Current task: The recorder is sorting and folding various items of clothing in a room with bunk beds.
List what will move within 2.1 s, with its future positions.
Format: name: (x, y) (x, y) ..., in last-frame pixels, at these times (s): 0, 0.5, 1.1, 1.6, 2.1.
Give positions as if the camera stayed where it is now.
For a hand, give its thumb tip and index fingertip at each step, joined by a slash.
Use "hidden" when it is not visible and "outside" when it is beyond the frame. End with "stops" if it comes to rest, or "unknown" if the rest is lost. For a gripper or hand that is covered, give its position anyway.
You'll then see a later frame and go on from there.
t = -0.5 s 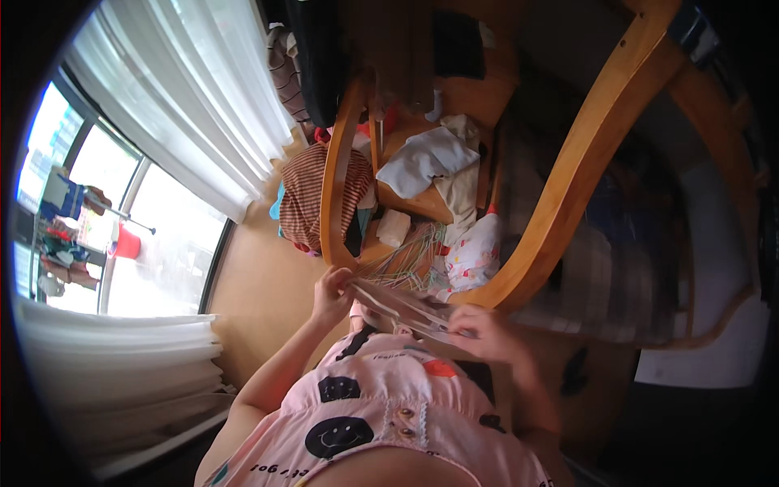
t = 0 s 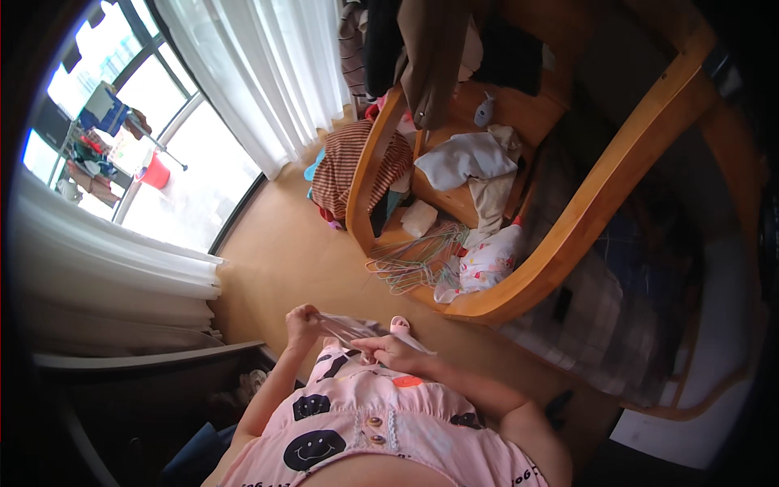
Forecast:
pale pink underwear: (351, 330) (301, 340) (234, 336) (314, 286) (282, 272)
thin pale wire hanger: (371, 337) (310, 339) (444, 299) (435, 259) hidden
left hand: (308, 315)/(315, 313) (255, 342)/(259, 339) (250, 343)/(247, 339) (267, 311)/(265, 311) (258, 274)/(256, 274)
right hand: (369, 357)/(352, 340) (335, 338)/(328, 331) (451, 257)/(451, 254) (451, 249)/(448, 253) (326, 274)/(318, 268)

